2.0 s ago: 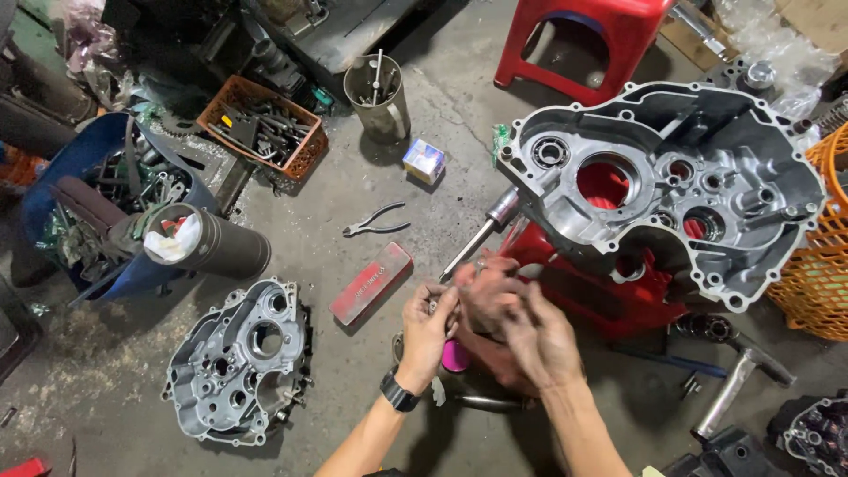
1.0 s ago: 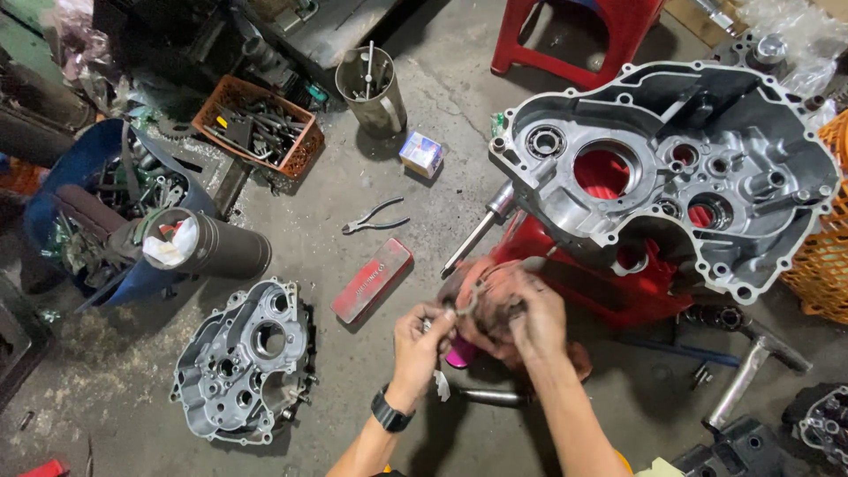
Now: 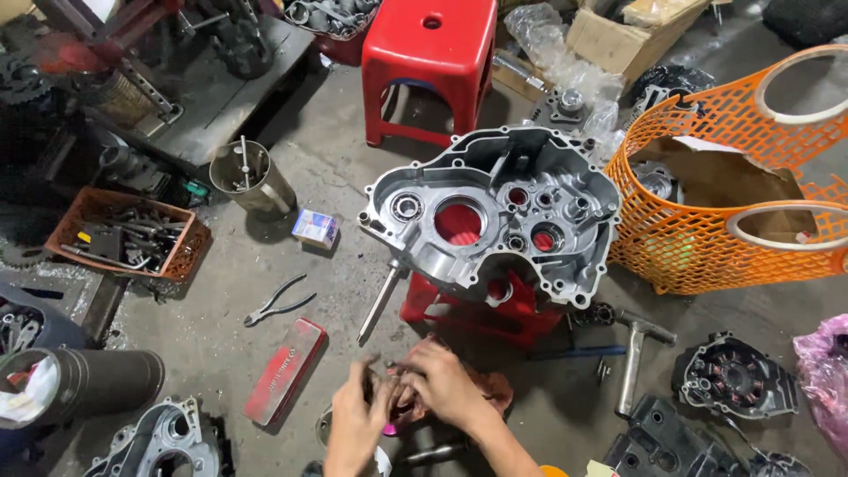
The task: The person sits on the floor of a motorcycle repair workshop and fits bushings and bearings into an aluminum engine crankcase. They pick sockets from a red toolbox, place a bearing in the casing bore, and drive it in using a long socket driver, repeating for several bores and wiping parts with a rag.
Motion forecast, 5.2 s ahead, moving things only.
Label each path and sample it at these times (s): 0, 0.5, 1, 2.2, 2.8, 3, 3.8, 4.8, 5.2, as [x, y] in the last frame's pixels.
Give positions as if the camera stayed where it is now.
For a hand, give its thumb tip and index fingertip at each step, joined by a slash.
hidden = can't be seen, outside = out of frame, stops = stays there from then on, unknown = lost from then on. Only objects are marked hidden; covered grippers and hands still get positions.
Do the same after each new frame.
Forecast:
small curved metal retainer plate: [384, 372] [384, 373] [374, 380] [423, 351] [644, 193] [636, 181] [632, 221] [607, 245] hidden
left hand: [390, 379]/[382, 367] [375, 385]/[368, 388] [360, 371]/[362, 379] [411, 359]/[416, 363] [612, 204]/[618, 194] [556, 185]/[563, 175] [591, 217]/[590, 214] [549, 220]/[551, 222] [553, 219]/[556, 221]
right hand: [406, 373]/[401, 362] [406, 386]/[401, 374] [400, 373]/[397, 375] [451, 341]/[446, 330] [683, 201]/[676, 186] [670, 185]/[666, 167] [657, 221]/[653, 218] [616, 240]/[619, 241] [609, 250]/[606, 248]

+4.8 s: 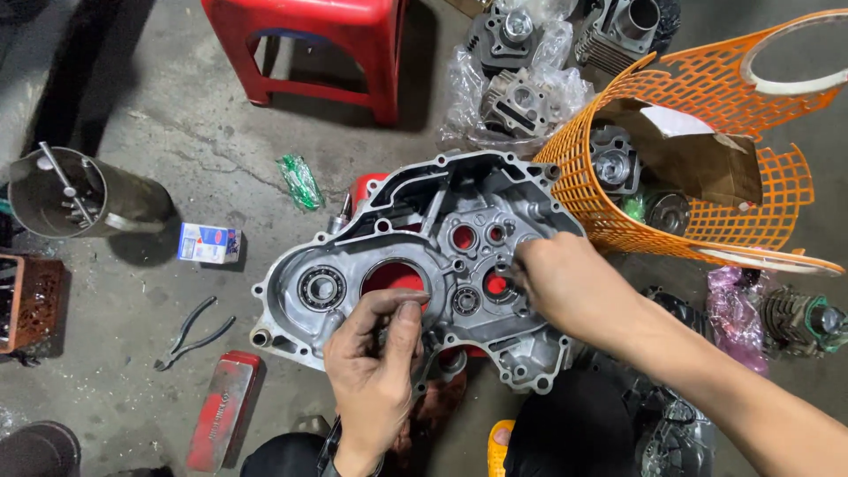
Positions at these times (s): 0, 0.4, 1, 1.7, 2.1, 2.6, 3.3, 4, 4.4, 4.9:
left hand: [411, 307]/[419, 302] [415, 310]/[423, 303] [414, 316]/[422, 311] [410, 322]/[419, 314] [409, 332]/[418, 325] [419, 332]/[428, 326] [415, 335]/[421, 328] [399, 361]/[404, 358] [402, 359]/[408, 356] [406, 358]/[415, 350]
right hand: [526, 273]/[530, 269] [521, 275]/[518, 269] [514, 274]/[501, 253] [509, 272]/[500, 254] [521, 277]/[506, 258] [526, 276]/[501, 259] [522, 275]/[505, 262] [529, 283]/[505, 260] [530, 282]/[506, 257] [533, 280]/[504, 253]

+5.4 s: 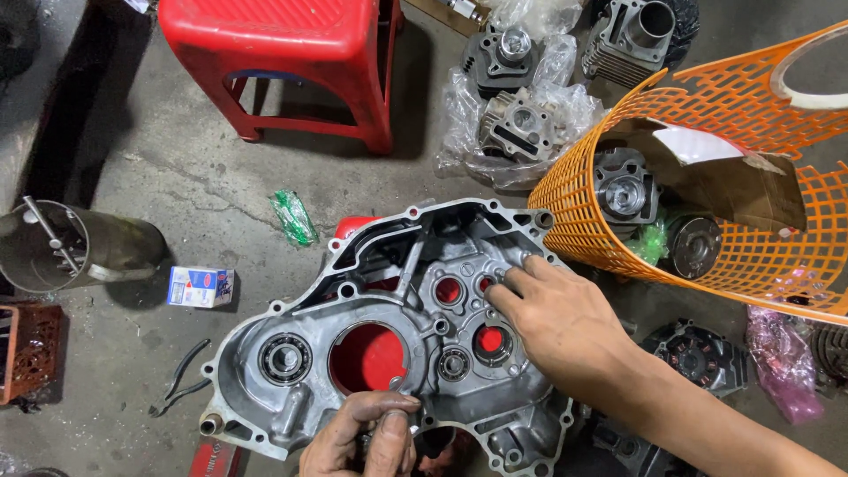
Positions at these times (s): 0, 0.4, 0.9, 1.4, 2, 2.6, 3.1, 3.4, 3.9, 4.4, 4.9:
small steel screw: hidden [386, 401] [376, 393] [379, 383] [379, 386] [385, 393] [383, 395] [379, 400] stops
small steel screw: hidden [372, 410] [362, 404] [365, 392] [364, 395] [371, 402] [369, 404] [365, 408] stops
left hand: [396, 415]/[406, 408] [368, 421]/[395, 362] [251, 447]/[379, 325] [293, 413]/[382, 315] [308, 408]/[382, 318] [334, 411]/[389, 328] [332, 415]/[385, 331] [329, 415]/[381, 334] stops
right hand: [523, 323]/[492, 291] [521, 317]/[495, 285] [467, 368]/[436, 335] [530, 316]/[532, 303] [511, 347]/[492, 321] [524, 332]/[494, 329] [511, 348]/[475, 331] [507, 336]/[478, 314] [507, 358]/[508, 312] [516, 345]/[515, 311] [524, 339]/[496, 319]

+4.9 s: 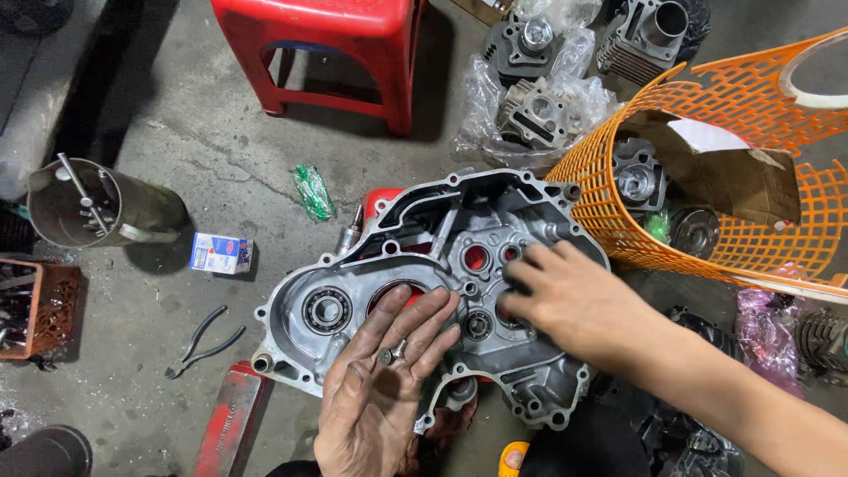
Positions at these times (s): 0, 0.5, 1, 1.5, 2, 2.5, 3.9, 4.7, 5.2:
right hand: [535, 306]/[508, 287] [535, 313]/[523, 303] [532, 290]/[544, 283] [546, 292]/[548, 279] [527, 304]/[540, 254] [545, 302]/[540, 276] [541, 287]/[534, 271] [541, 289]/[527, 264] [540, 287]/[526, 264]

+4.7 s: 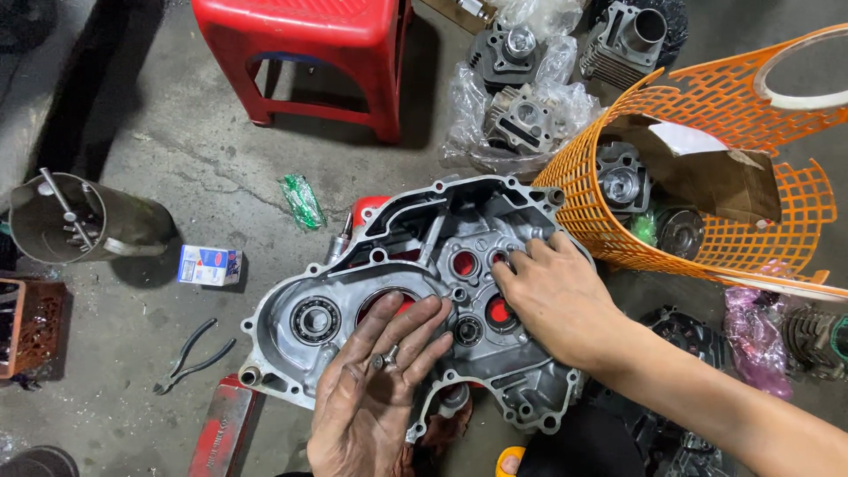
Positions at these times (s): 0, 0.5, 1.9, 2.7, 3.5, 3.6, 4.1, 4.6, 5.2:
small steel screw: [391, 355] [389, 355] [473, 355] [475, 334] [523, 278] [522, 278] hidden hidden hidden
left hand: [345, 369]/[394, 297] [347, 362]/[394, 297] [457, 351]/[463, 345] [454, 330]/[468, 327] [412, 316]/[438, 304] stops
right hand: [522, 297]/[508, 273] [521, 296]/[507, 273] [483, 372]/[482, 341] [491, 349]/[484, 325] [527, 293]/[525, 273] [527, 294]/[525, 273] [525, 290]/[522, 269] [537, 287]/[528, 273] [540, 290]/[524, 272]

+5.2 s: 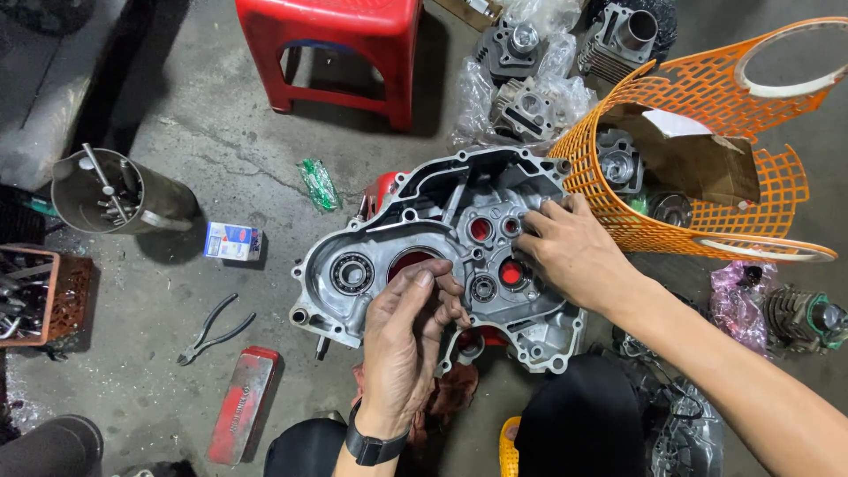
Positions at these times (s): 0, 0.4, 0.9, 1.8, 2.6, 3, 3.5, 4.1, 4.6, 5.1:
left hand: [421, 276]/[445, 267] [421, 277]/[446, 266] [418, 276]/[443, 267] [420, 278]/[444, 269] [422, 277]/[448, 269] [384, 271]/[451, 256] [388, 283]/[446, 238] [418, 328]/[442, 237] [428, 308]/[432, 254] [440, 316]/[437, 260]
right hand: [539, 261]/[523, 244] [515, 258]/[532, 250] [539, 258]/[518, 234] [539, 263]/[530, 249] [539, 266]/[536, 251] [529, 267]/[534, 253] [455, 319]/[451, 298] [475, 327]/[466, 297] [541, 292]/[524, 278] [542, 281]/[539, 280]

